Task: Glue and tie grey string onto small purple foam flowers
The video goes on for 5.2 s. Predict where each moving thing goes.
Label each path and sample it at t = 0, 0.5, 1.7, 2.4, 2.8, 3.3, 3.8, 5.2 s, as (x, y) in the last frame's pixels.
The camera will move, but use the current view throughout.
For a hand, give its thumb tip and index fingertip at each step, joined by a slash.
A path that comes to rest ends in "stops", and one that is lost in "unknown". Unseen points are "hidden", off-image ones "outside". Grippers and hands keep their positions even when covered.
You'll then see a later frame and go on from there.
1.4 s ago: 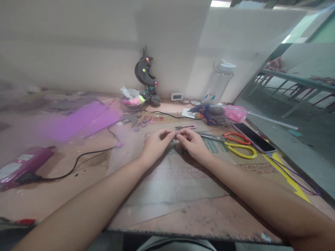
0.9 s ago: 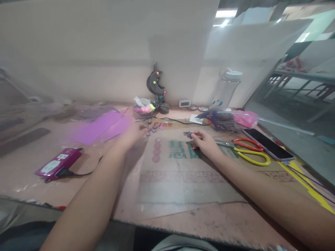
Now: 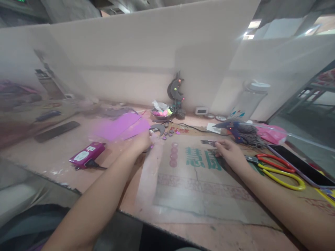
small purple foam flower with grey string: (215, 146) (213, 145) (206, 142) stops
left hand: (152, 145)/(152, 137) (155, 137)/(154, 133) (204, 141)/(204, 143) (205, 141)/(206, 140) (206, 142)/(205, 143) (204, 140)/(203, 140) (203, 139)/(201, 141) (204, 140)/(201, 143)
right hand: (214, 143)/(215, 145) (211, 142)/(213, 145) (214, 136)/(207, 142) (206, 143)/(205, 145) (206, 143)/(205, 144) (206, 143)/(206, 146) (257, 119)/(251, 121) (223, 147)/(218, 149)

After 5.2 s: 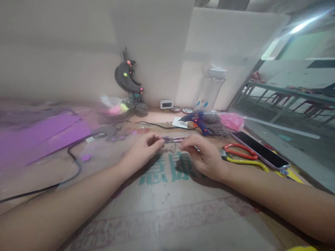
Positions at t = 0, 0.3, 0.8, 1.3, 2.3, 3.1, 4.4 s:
pink thread snips: (178, 140) (178, 140) (177, 140) (187, 125) (176, 143) (176, 142) (180, 137)
right hand: (187, 147)/(181, 151) (189, 137)/(182, 137) (178, 142)/(172, 138) (190, 129)/(184, 126) (177, 145)/(174, 140) (178, 145)/(174, 139) (180, 139)/(174, 136)

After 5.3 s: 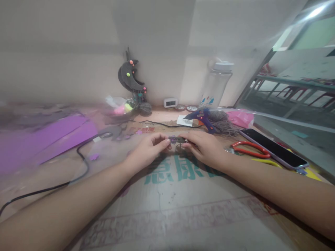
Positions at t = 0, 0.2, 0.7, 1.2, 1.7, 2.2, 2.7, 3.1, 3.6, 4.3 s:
pink thread snips: (183, 140) (183, 142) (185, 137) (183, 140) (184, 140) (183, 139) (190, 134) (183, 140) (184, 142) (186, 137)
right hand: (183, 144)/(179, 138) (182, 145)/(178, 139) (185, 140)/(180, 134) (184, 136)/(179, 130) (184, 143)/(177, 139) (182, 143)/(178, 140) (191, 132)/(185, 131) (183, 144)/(178, 136) (181, 145)/(177, 139) (185, 140)/(178, 135)

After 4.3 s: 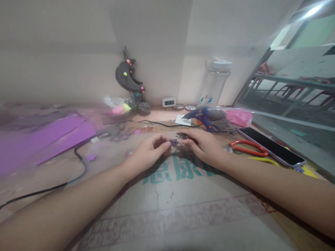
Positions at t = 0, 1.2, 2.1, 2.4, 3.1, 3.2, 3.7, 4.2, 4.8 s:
left hand: (172, 143)/(169, 147) (175, 146)/(173, 149) (174, 145)/(172, 148) (172, 145)/(171, 147) (174, 147)/(172, 148) (175, 148)/(173, 148) (174, 144)/(172, 151) (174, 145)/(176, 149) (174, 145)/(170, 151)
right hand: (183, 139)/(176, 134) (177, 145)/(178, 150) (178, 143)/(180, 149) (177, 151)/(177, 158) (178, 145)/(174, 147) (178, 145)/(175, 148) (177, 145)/(176, 151) (178, 143)/(178, 149) (200, 129)/(205, 134)

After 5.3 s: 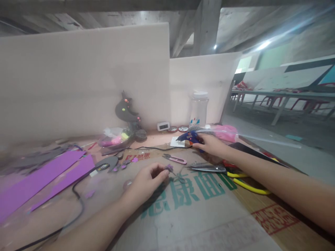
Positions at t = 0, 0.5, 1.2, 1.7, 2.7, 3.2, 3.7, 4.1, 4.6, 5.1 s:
small purple foam flower with grey string: (170, 168) (170, 168) (164, 161) stops
blue hot glue gun: (191, 137) (195, 130) (190, 154) (188, 160) hidden hidden hidden (186, 160) (186, 161) (187, 145)
left hand: (169, 171)/(167, 176) (169, 170)/(167, 176) (162, 165)/(162, 168) stops
right hand: (193, 144)/(193, 140) (192, 138)/(196, 143) (183, 160)/(186, 160) (181, 166)/(186, 165) unknown

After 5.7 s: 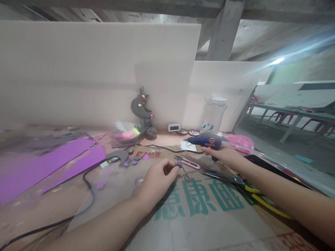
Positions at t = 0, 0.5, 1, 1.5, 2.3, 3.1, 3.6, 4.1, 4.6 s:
right hand: (201, 148)/(204, 150) (196, 143)/(199, 143) (211, 152)/(209, 147) (187, 171)/(184, 160) (185, 169)/(183, 159) (188, 167)/(184, 172) (188, 165)/(188, 167) (190, 169)/(187, 158) (190, 171)/(188, 166)

